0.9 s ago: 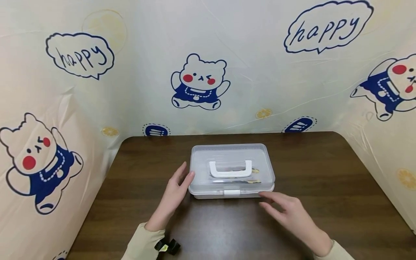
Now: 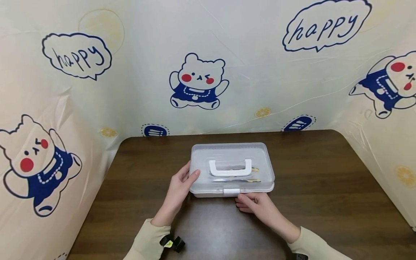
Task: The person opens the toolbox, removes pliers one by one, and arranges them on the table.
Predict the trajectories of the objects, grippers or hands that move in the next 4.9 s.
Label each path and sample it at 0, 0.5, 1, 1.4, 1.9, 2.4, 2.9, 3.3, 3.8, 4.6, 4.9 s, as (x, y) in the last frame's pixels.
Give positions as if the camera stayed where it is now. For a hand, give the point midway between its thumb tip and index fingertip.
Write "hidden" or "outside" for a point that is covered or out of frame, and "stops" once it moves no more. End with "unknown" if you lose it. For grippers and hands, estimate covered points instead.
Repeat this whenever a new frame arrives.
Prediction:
left hand: (189, 166) (190, 166) (190, 166) (190, 167) (190, 168) (191, 167) (190, 167) (190, 167) (190, 167) (187, 171) (188, 177)
right hand: (231, 198) (232, 194) (231, 195) (230, 197) (230, 199) (230, 200) (229, 203) (232, 213) (230, 207) (250, 203) (260, 200)

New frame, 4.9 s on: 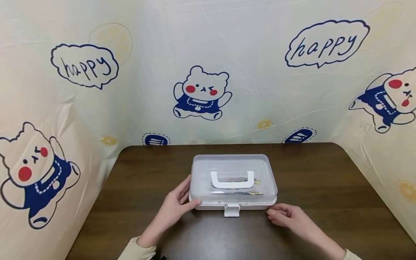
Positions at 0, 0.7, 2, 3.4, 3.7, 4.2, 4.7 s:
left hand: (189, 188) (189, 191) (185, 181) (182, 156) (185, 154) (187, 156) (188, 157)
right hand: (263, 213) (263, 192) (270, 183) (270, 160) (266, 156) (263, 159) (261, 159)

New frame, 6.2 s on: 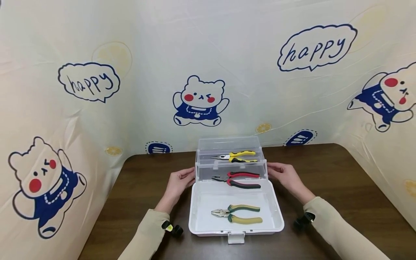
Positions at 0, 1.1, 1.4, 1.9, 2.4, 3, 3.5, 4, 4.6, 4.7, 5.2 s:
yellow and black long-nose pliers: (235, 157) (235, 157) (236, 156) (236, 155) (236, 154) (249, 148) (274, 150) (306, 161) (332, 170) (334, 171) (339, 173)
left hand: (189, 172) (188, 200) stops
right hand: (261, 167) (240, 153) (232, 155) (230, 158) (230, 157) (243, 150) (270, 153) (301, 164) (330, 172) (334, 174) (339, 177)

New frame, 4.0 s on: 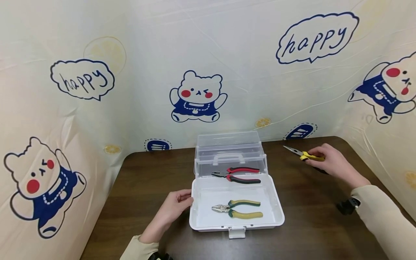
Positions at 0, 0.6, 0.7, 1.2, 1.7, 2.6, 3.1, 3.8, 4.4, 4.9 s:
yellow and black long-nose pliers: (306, 156) (332, 164) (335, 165) (339, 167) stops
right hand: (301, 159) (330, 166) (334, 167) (339, 170) (339, 171) (314, 162) (295, 161) (261, 168) (236, 174) (229, 176)

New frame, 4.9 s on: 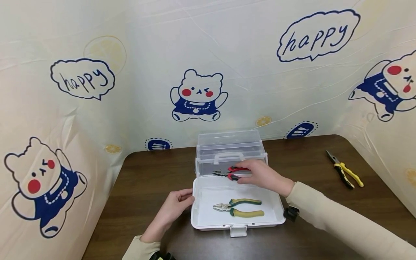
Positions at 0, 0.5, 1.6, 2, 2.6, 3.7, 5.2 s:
red and black pliers: (234, 173) (234, 174) (252, 170) (268, 170) (292, 171) (317, 170) (318, 168)
right hand: (230, 175) (230, 175) (249, 171) (265, 172) (289, 173) (316, 172) (309, 168)

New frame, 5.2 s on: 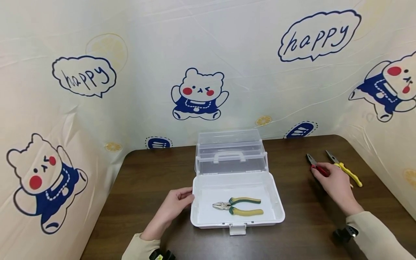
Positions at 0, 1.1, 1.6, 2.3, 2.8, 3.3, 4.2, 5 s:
right hand: (308, 168) (277, 172) (262, 180) (247, 195) (238, 202) (232, 208) (235, 208) (241, 205)

